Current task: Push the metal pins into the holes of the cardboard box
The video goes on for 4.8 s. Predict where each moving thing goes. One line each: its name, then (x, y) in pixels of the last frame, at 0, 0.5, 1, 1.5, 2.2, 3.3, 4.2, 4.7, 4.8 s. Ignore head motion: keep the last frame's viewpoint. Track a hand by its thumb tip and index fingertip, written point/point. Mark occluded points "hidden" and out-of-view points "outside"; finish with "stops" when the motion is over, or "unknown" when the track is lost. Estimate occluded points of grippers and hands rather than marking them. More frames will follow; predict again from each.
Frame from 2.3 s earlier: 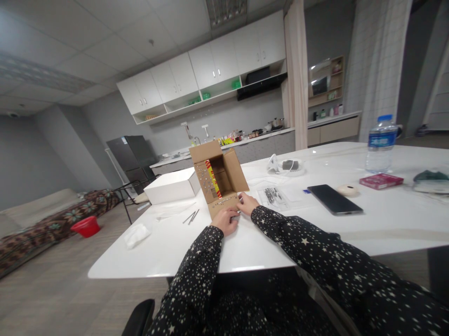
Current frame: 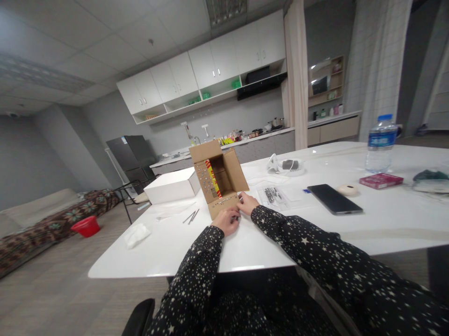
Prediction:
left hand: (234, 222)/(242, 219) (234, 222)/(242, 217) (228, 211)/(229, 198) (227, 210)/(226, 199) (224, 207)/(224, 203) (223, 208)/(224, 205) (223, 209)/(224, 205) (219, 209)/(224, 202) (219, 209)/(223, 202)

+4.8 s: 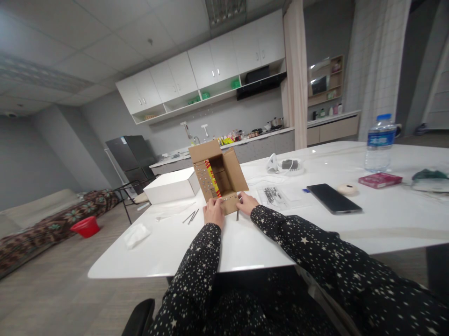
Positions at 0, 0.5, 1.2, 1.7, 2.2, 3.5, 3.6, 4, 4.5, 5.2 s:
left hand: (218, 209)/(223, 202) (218, 209)/(223, 201) (221, 203)/(224, 198) (226, 207)/(230, 203) (228, 209)/(232, 206) (232, 215)/(237, 211) (232, 215)/(237, 211) (233, 217)/(239, 213) (235, 220)/(238, 218) (235, 221)/(239, 220)

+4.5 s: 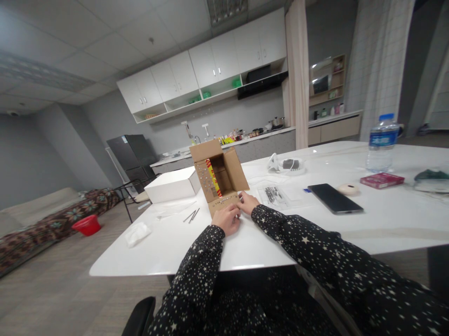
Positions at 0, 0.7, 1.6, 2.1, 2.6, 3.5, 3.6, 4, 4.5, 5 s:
left hand: (235, 219)/(239, 218) (236, 221)/(240, 219) (235, 220)/(240, 217) (230, 213)/(233, 208) (228, 211)/(226, 198) (227, 208)/(226, 202) stops

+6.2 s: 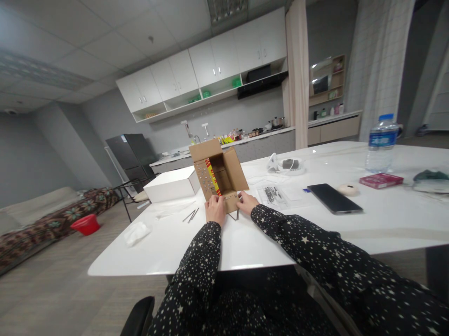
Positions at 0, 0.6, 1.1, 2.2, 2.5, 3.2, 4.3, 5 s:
left hand: (220, 205)/(225, 198) (221, 203)/(225, 196) (221, 199)/(223, 195) (234, 206)/(237, 203) (236, 209)/(240, 206) (237, 209)/(239, 208) (239, 213)/(242, 211) (240, 216)/(244, 215)

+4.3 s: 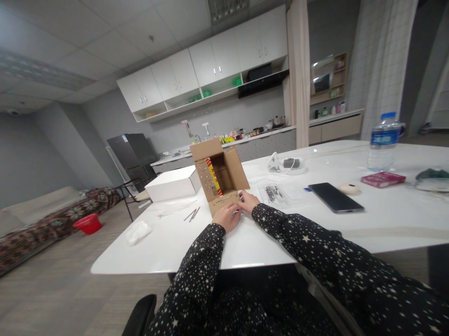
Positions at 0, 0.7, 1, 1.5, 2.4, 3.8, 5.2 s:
left hand: (240, 212)/(243, 210) (241, 215)/(245, 214) (241, 216)/(245, 214) (241, 216)/(245, 215) (240, 218)/(242, 218) (240, 214)/(241, 215) (230, 208)/(229, 198)

